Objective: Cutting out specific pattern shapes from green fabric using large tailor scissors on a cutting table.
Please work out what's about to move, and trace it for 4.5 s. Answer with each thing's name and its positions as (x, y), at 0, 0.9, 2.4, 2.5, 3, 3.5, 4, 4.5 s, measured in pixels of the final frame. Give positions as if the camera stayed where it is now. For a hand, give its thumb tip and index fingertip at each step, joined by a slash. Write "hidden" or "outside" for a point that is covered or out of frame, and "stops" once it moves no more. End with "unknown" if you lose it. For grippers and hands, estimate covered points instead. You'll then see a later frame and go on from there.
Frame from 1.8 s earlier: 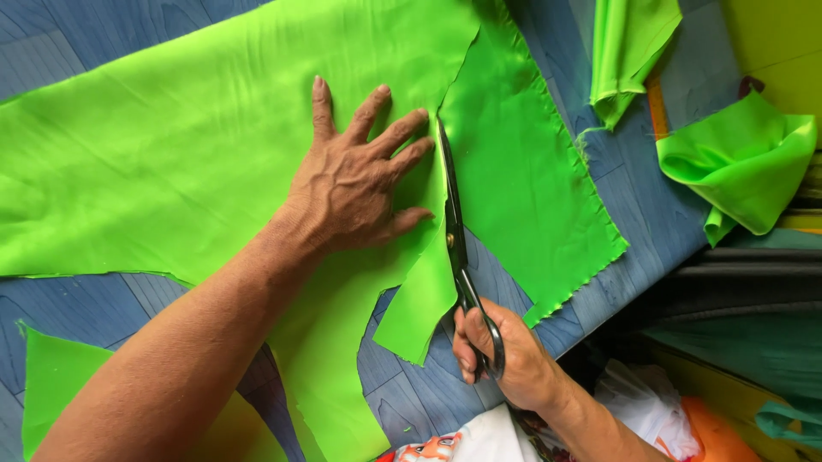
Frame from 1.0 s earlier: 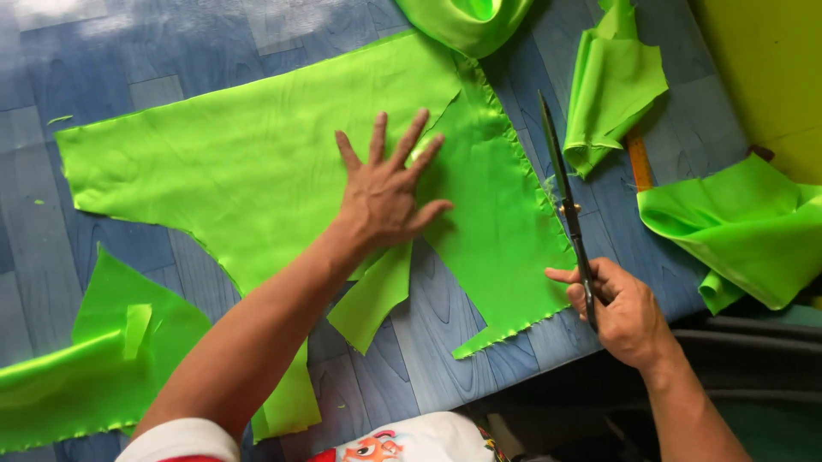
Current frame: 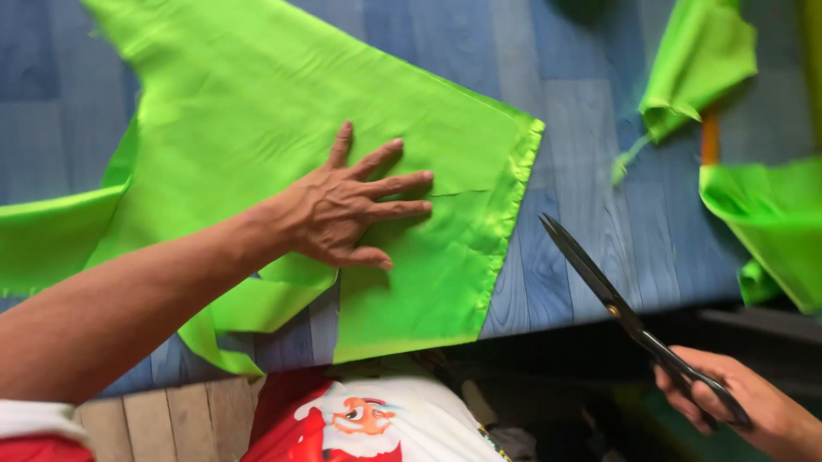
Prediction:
large black tailor scissors: (620, 312) (653, 194) (568, 183) (563, 184) (540, 183) (526, 184) stops
large green fabric pattern piece: (276, 135) (319, 168) (305, 170) stops
left hand: (393, 268)/(433, 207) (484, 292)/(488, 244) (479, 291)/(494, 244) (481, 291)/(493, 244) (478, 286)/(491, 245) (480, 288)/(493, 246) (479, 295)/(491, 249) (485, 300)/(491, 251)
right hand: (692, 386)/(659, 397) (750, 204)/(732, 228) (640, 178)/(652, 183) (634, 181)/(645, 184) (605, 180)/(621, 180) (591, 182)/(606, 184) (588, 185)/(604, 175) (578, 193)/(596, 183)

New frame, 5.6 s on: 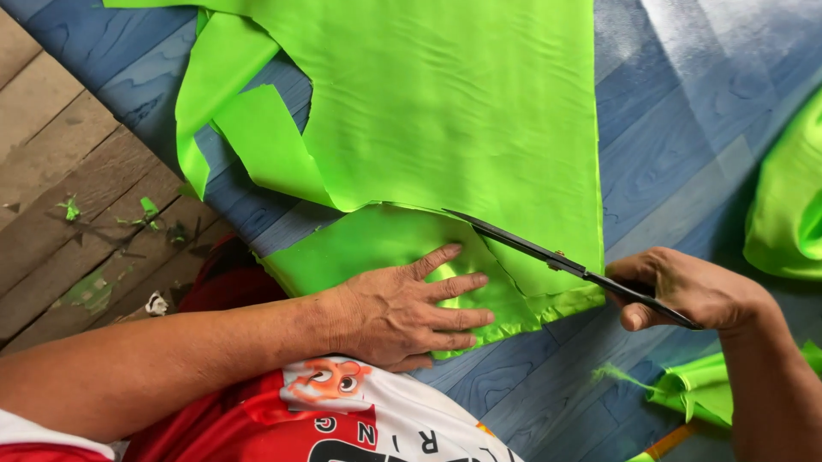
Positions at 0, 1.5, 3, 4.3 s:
large black tailor scissors: (563, 263) (471, 394) (509, 325) (552, 435)
large green fabric pattern piece: (430, 96) (473, 82) (440, 79) (415, 39)
left hand: (427, 367)/(472, 342) (539, 271)/(594, 268) (523, 264)/(594, 245) (593, 174)/(675, 172)
right hand: (619, 322)/(636, 314) outside/(391, 436) (449, 350)/(426, 366) (468, 454)/(479, 442)

